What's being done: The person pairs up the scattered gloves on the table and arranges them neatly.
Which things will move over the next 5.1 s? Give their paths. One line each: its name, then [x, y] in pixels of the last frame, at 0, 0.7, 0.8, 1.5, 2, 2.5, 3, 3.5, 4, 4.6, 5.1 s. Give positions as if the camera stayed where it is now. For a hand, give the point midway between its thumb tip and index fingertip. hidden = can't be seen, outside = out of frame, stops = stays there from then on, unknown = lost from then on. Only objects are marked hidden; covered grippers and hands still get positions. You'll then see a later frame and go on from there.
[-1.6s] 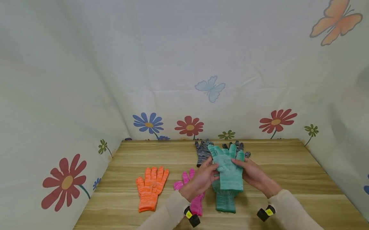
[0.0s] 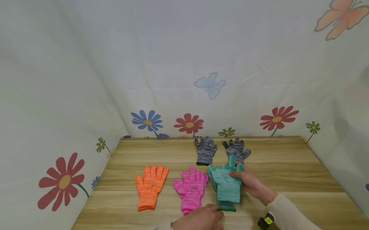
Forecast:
left hand: [219, 221] [220, 223] [220, 223] [220, 225] [221, 225] [220, 212] [229, 216] [229, 217] [229, 218] stops
right hand: [224, 166] [226, 164] [223, 173] [222, 198] [222, 200] [223, 192] [224, 182] [216, 167] [215, 163] [210, 165] [218, 189]

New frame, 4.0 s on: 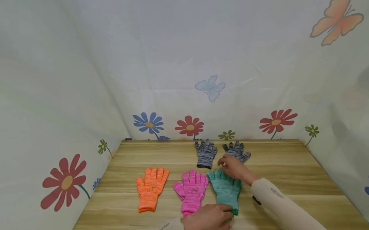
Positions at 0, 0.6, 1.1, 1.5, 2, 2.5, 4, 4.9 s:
left hand: [229, 220] [228, 220] [228, 222] [228, 225] [224, 209] [214, 186] [204, 155] [202, 152]
right hand: [215, 165] [210, 167] [218, 190] [218, 191] [219, 187] [224, 177] [223, 171] [224, 172]

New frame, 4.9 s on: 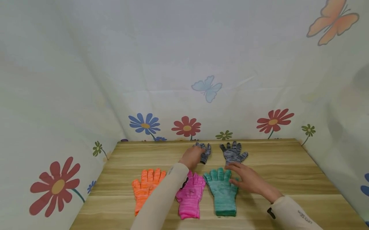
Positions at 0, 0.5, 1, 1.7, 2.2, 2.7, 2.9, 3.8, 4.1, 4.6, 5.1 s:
gray striped knit glove: [204, 153] [206, 151] [213, 153] [236, 160] [249, 169] [259, 185] [259, 187] [254, 195] [253, 195] [254, 191] [254, 191]
left hand: [199, 152] [199, 149] [206, 152] [228, 160] [242, 168] [251, 182] [252, 186] [251, 211] [252, 218] stops
right hand: [222, 172] [222, 167] [223, 162] [237, 162] [250, 167] [257, 168] [258, 169] [248, 183] [245, 189] stops

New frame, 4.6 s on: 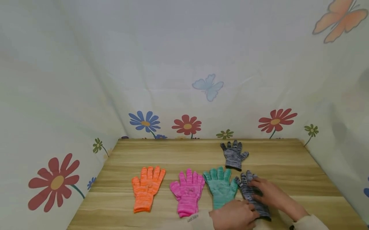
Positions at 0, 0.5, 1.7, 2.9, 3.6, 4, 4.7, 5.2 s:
left hand: [252, 220] [249, 219] [253, 219] [258, 227] [261, 228] [260, 229] stops
right hand: [244, 190] [244, 190] [244, 189] [249, 190] [247, 173] [240, 159] [229, 154] [225, 154]

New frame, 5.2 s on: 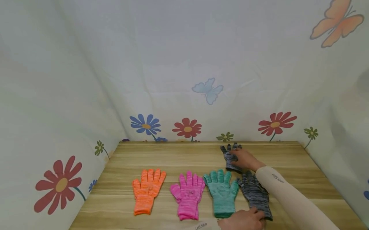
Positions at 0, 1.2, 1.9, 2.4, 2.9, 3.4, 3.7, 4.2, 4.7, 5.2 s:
gray striped knit glove: [232, 158] [236, 153] [250, 159] [260, 173] [258, 185] [257, 186] [256, 187] [255, 188] stops
right hand: [225, 157] [234, 148] [247, 153] [255, 165] [254, 179] [257, 185] [254, 196] [256, 197] [256, 205] [259, 192]

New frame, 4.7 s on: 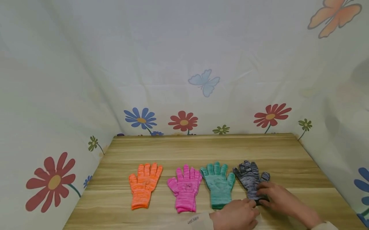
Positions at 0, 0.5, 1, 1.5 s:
right hand: [252, 196] [255, 183] [241, 185] [241, 185]

